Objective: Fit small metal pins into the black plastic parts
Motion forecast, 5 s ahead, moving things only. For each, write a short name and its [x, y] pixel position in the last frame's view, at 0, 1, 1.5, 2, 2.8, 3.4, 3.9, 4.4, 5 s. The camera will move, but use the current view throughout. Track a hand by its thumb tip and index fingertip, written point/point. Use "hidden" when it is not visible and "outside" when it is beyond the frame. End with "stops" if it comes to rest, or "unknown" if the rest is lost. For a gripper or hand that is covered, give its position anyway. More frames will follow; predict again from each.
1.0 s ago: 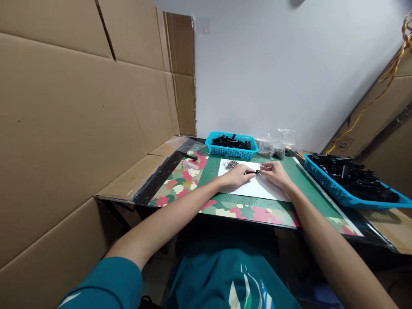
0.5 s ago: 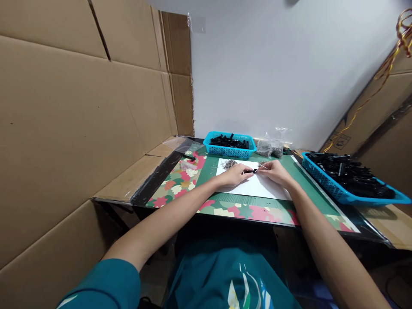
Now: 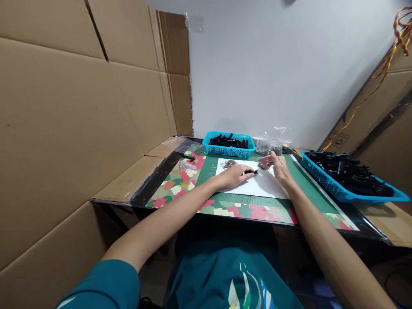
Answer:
black plastic part: [251, 172] [253, 173] [253, 173] [250, 160] [275, 152] hidden hidden hidden hidden
left hand: [255, 175]/[256, 174] [256, 177]/[259, 175] [254, 176]/[258, 174] [248, 165]/[251, 158] [247, 169]/[253, 154] [246, 172]/[254, 166] [246, 173]/[254, 168] [238, 162]/[243, 161] [223, 140]/[222, 139]
right hand: [271, 149]/[261, 164] [259, 154]/[264, 173] [258, 155]/[263, 173] [260, 152]/[257, 165] [280, 148]/[281, 161] unknown

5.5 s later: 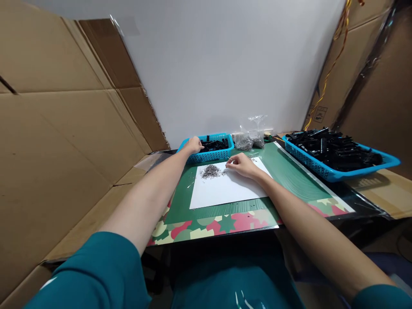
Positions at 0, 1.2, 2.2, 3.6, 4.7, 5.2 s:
left hand: [207, 146]/[201, 142] [223, 156]/[222, 165] [222, 160]/[220, 166] [218, 160]/[221, 163] [219, 161]/[222, 155] [219, 162]/[221, 152]
right hand: [227, 164]/[228, 168] [223, 159]/[225, 158] [218, 162]/[221, 164] [225, 154]/[229, 157] [222, 163]/[220, 163] [220, 164]/[219, 165]

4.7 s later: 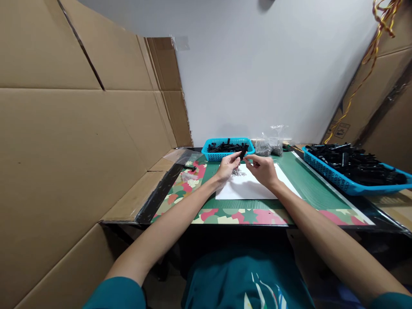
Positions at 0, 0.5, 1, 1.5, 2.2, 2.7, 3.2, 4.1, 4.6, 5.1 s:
black plastic part: [243, 152] [244, 152] [244, 154] [245, 157] [243, 162] [249, 168] [252, 176] [249, 176] [249, 174] [230, 156]
left hand: [245, 158]/[246, 154] [244, 159]/[245, 151] [245, 159]/[245, 155] [245, 155]/[246, 162] [246, 158]/[245, 157] [247, 171]/[246, 169] [249, 180]/[249, 179] [249, 178]/[249, 181] [250, 177]/[250, 179] [234, 154]/[231, 154]
right hand: [246, 161]/[243, 161] [245, 161]/[242, 163] [245, 161]/[242, 162] [241, 162]/[243, 161] [247, 161]/[246, 162] [246, 162]/[252, 170] [248, 152]/[252, 171] [245, 154]/[252, 174] [244, 154]/[252, 172] [269, 143]/[268, 162]

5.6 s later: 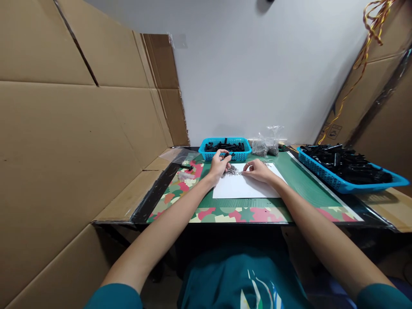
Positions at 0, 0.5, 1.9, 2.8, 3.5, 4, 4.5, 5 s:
black plastic part: [228, 156] [229, 157] [233, 167] [233, 167] [233, 167] [235, 167] [251, 173] [253, 174]
left hand: [231, 156]/[229, 154] [235, 156]/[231, 157] [237, 168]/[238, 170] [237, 168]/[238, 170] [236, 168]/[238, 171] [239, 169]/[241, 170] [251, 165]/[247, 172] [253, 169]/[249, 174]
right hand: [242, 172]/[244, 174] [243, 172]/[246, 174] [261, 159]/[261, 161] [265, 171]/[261, 170] [266, 171]/[263, 172] [257, 174]/[261, 174] [250, 169]/[251, 171] [251, 169]/[251, 169]

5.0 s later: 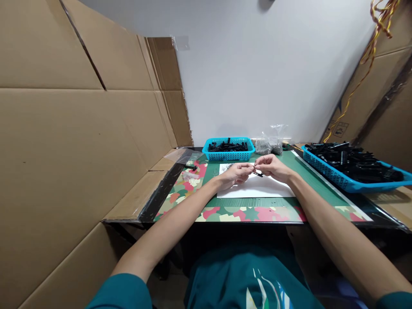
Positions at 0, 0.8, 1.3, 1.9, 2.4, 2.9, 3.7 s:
black plastic part: [257, 173] [249, 166] [252, 170] [252, 171] [253, 171] [256, 173] [257, 174]
left hand: [257, 168]/[253, 173] [252, 166]/[252, 163] [256, 171]/[249, 180] [256, 170]/[249, 181] [256, 170]/[248, 181] [258, 175]/[256, 180] [259, 172]/[250, 183]
right hand: [255, 168]/[255, 167] [253, 161]/[255, 165] [259, 169]/[262, 172] [257, 169]/[260, 173] [256, 162]/[263, 169] [266, 148]/[262, 168] [258, 150]/[262, 168]

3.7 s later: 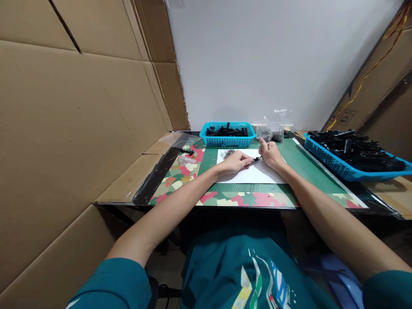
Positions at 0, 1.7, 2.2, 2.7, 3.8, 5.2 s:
black plastic part: [255, 160] [305, 130] hidden hidden hidden hidden
black plastic part: hidden hidden hidden hidden [222, 114] [236, 146]
left hand: [257, 158]/[247, 169] [307, 135]/[308, 132] [355, 131]/[356, 131] [284, 117]/[288, 118] [226, 110]/[221, 113] [237, 149]/[240, 148]

